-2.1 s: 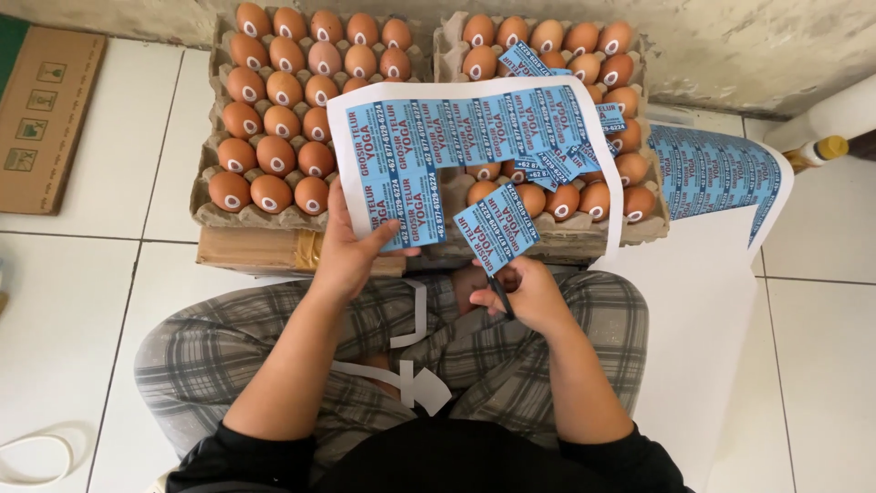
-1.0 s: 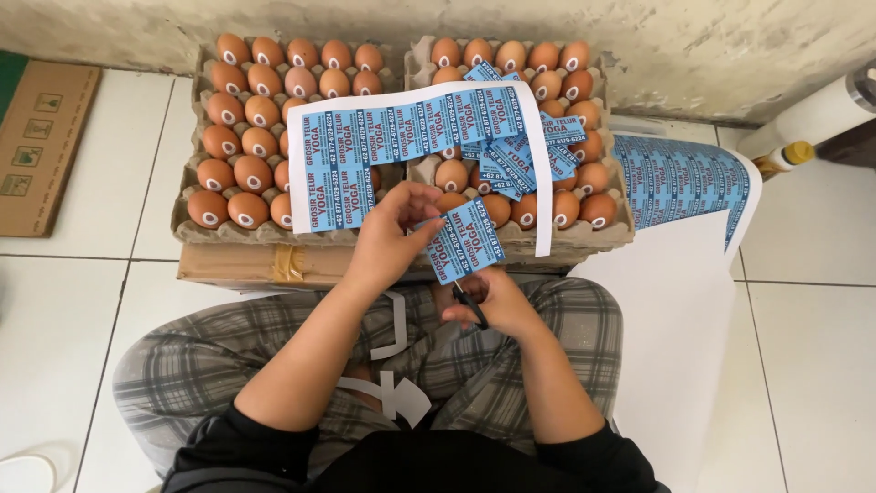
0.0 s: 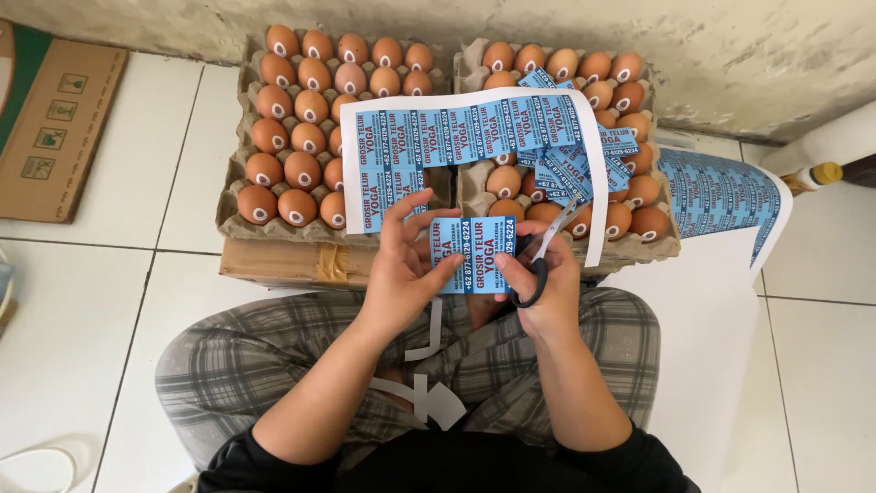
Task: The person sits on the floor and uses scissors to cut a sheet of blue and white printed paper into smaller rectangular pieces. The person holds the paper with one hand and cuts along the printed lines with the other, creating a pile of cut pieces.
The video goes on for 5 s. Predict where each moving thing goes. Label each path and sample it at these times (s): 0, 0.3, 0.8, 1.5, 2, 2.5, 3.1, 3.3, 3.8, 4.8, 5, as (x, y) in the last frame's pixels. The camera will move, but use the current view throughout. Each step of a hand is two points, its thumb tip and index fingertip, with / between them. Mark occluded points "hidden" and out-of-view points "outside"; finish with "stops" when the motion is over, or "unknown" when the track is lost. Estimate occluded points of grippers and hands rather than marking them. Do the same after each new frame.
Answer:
black-handled scissors: (537, 256) (543, 259) (546, 262) (565, 242) (515, 290) stops
small blue two-label piece: (472, 255) (481, 248) (478, 241) (481, 206) (499, 197) (516, 217) (517, 219) (518, 219) (517, 218) (525, 225) (524, 226)
left hand: (456, 262)/(428, 198) (459, 257)/(462, 238) (466, 266)/(468, 230) (465, 243)/(468, 204) (491, 239)/(482, 197) (504, 255)/(500, 216) (504, 258)/(503, 217) (504, 258)/(503, 216) (501, 257)/(501, 215) (511, 263)/(512, 221) (512, 263)/(512, 222)
right hand: (497, 257)/(516, 230) (505, 252)/(527, 228) (511, 256)/(532, 231) (532, 248)/(551, 214) (492, 315)/(502, 273) (494, 324)/(504, 280) (493, 320)/(503, 280) (494, 320)/(503, 280) (489, 318)/(502, 286) stops

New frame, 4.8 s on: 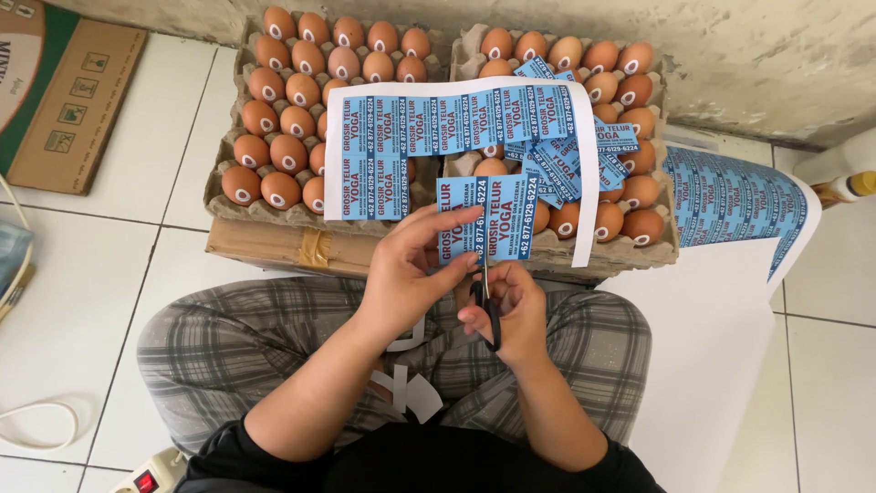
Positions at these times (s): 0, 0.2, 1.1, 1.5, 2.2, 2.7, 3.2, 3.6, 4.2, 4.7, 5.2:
small blue two-label piece: (486, 218) (486, 219) (492, 226) (494, 233) (496, 237) (497, 242) (488, 247) (483, 252) (483, 257) (488, 259) (491, 264)
left hand: (471, 257)/(472, 212) (472, 257)/(472, 213) (476, 268)/(475, 222) (478, 274)/(477, 230) (480, 278)/(481, 231) (479, 282)/(480, 239) (468, 243)/(458, 209) (477, 244)/(507, 218) (477, 258)/(505, 230) (483, 260)/(509, 233) (483, 266)/(511, 238)

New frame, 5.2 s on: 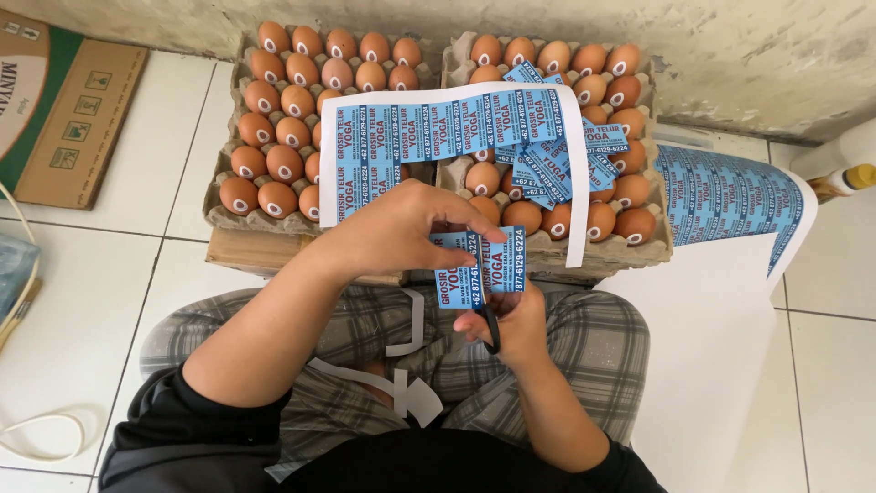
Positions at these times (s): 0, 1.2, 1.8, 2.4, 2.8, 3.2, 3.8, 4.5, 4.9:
black-handled scissors: (485, 304) (564, 292) (511, 322) (535, 318) (561, 263) (604, 157) (668, 133) (623, 137) (656, 128)
blue label sheet with white border: (439, 130) (439, 130) (439, 130) (439, 130) (439, 130) (439, 130) (454, 128) (442, 88) (454, 101)
small blue two-label piece: (479, 266) (441, 264) (425, 328) (464, 311) (490, 263) (543, 158) (618, 129) (581, 139) hidden
left hand: (471, 268)/(498, 240) (427, 264)/(448, 216) (425, 326)/(445, 276) (447, 322)/(450, 288) (477, 277)/(475, 258) (501, 187)/(494, 147) (478, 128)/(476, 74) (444, 49)/(465, 7) (464, 64)/(502, 5)
right hand: (450, 323)/(477, 295) (528, 300)/(545, 266) (459, 330)/(488, 288) (477, 319)/(513, 289) (509, 267)/(538, 242) (563, 167)/(589, 135) (633, 136)/(660, 119) (593, 139)/(625, 119) (641, 115)/(635, 102)

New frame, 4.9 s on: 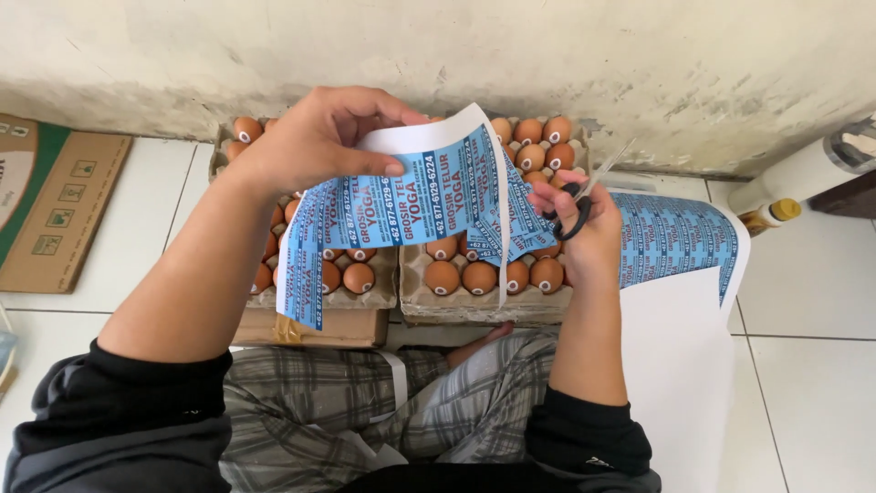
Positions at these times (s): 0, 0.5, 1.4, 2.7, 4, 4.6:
black-handled scissors: (579, 200) (586, 213) (576, 227) (494, 237) (499, 227) (411, 317)
blue label sheet with white border: (397, 199) (428, 227) (423, 181) (420, 254) (416, 246) (416, 237)
left hand: (399, 174)/(426, 129) (407, 229)/(420, 167) (336, 217)/(302, 189) (358, 254)/(299, 176) (366, 244)/(362, 218) (379, 246)/(371, 216)
right hand: (562, 192)/(561, 177) (541, 212)/(559, 187) (528, 224)/(545, 193) (449, 238)/(482, 209) (461, 228)/(503, 193) (389, 343)/(404, 313)

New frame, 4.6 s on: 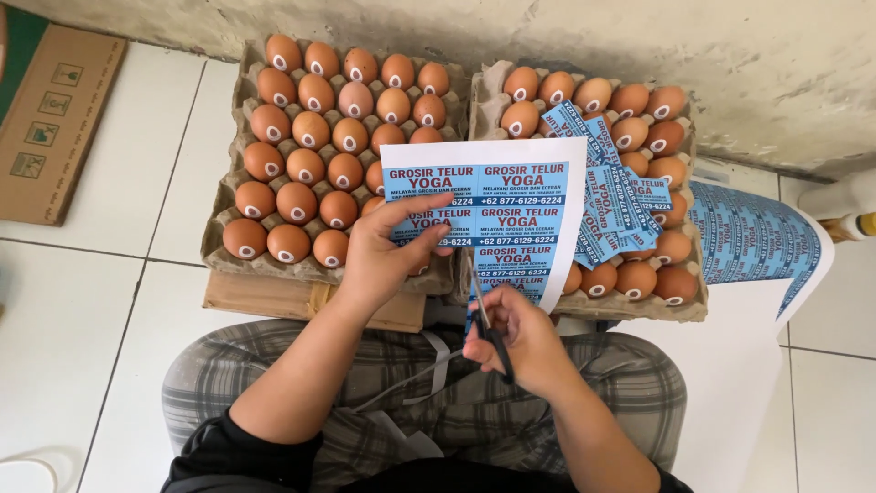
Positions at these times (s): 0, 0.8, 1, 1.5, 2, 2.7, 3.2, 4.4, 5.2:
black-handled scissors: (483, 320) (488, 309) (491, 309) (495, 310) stops
blue label sheet with white border: (512, 230) (521, 235) (524, 238) (533, 243) stops
left hand: (462, 235)/(458, 197) (464, 243)/(461, 206) (468, 247)/(465, 208) (477, 252)/(476, 219) (474, 251)/(473, 218) (476, 253)/(477, 219) (474, 252)/(472, 219) (488, 257)/(484, 219) (479, 260)/(477, 220)
right hand: (460, 351)/(471, 311) (465, 328)/(477, 293) (465, 325)/(477, 288) (467, 315)/(479, 281) (468, 316)/(484, 281) (469, 313)/(486, 284) stops

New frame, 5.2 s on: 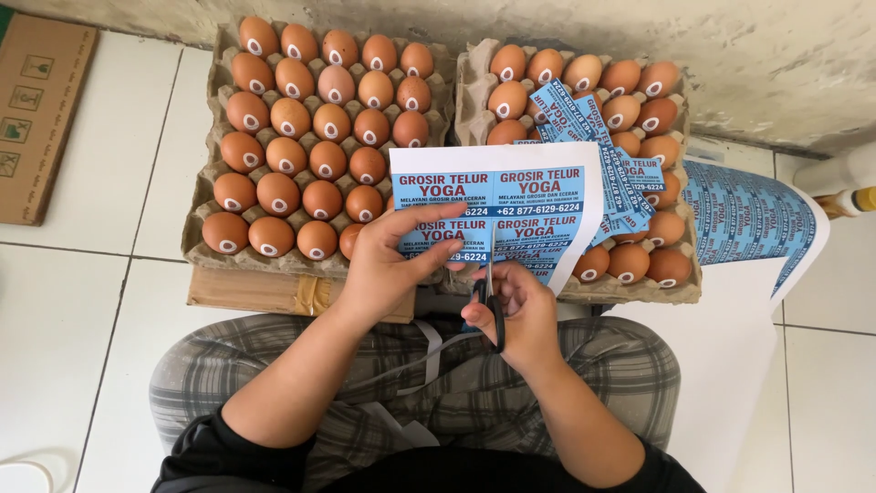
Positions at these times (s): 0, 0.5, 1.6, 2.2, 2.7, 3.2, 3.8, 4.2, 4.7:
black-handled scissors: (490, 293) (492, 292) (498, 291) (501, 292) (504, 292) (505, 292) (511, 293) (510, 290) (517, 290)
blue label sheet with white border: (523, 230) (523, 229) (530, 235) (534, 236) (538, 237) (537, 236) (545, 242) (544, 238) (551, 244)
left hand: (465, 248)/(461, 206) (464, 244)/(458, 206) (471, 255)/(467, 213) (475, 260)/(473, 218) (475, 264)/(479, 225) (474, 266)/(478, 227) (486, 274)/(489, 235) stops
right hand: (460, 309)/(478, 278) (461, 305)/(477, 283) (466, 305)/(485, 277) (470, 314)/(487, 276) (473, 315)/(491, 274) (474, 313)/(489, 279) (480, 314)/(495, 277) (477, 308)/(495, 283) (485, 312)/(500, 277)

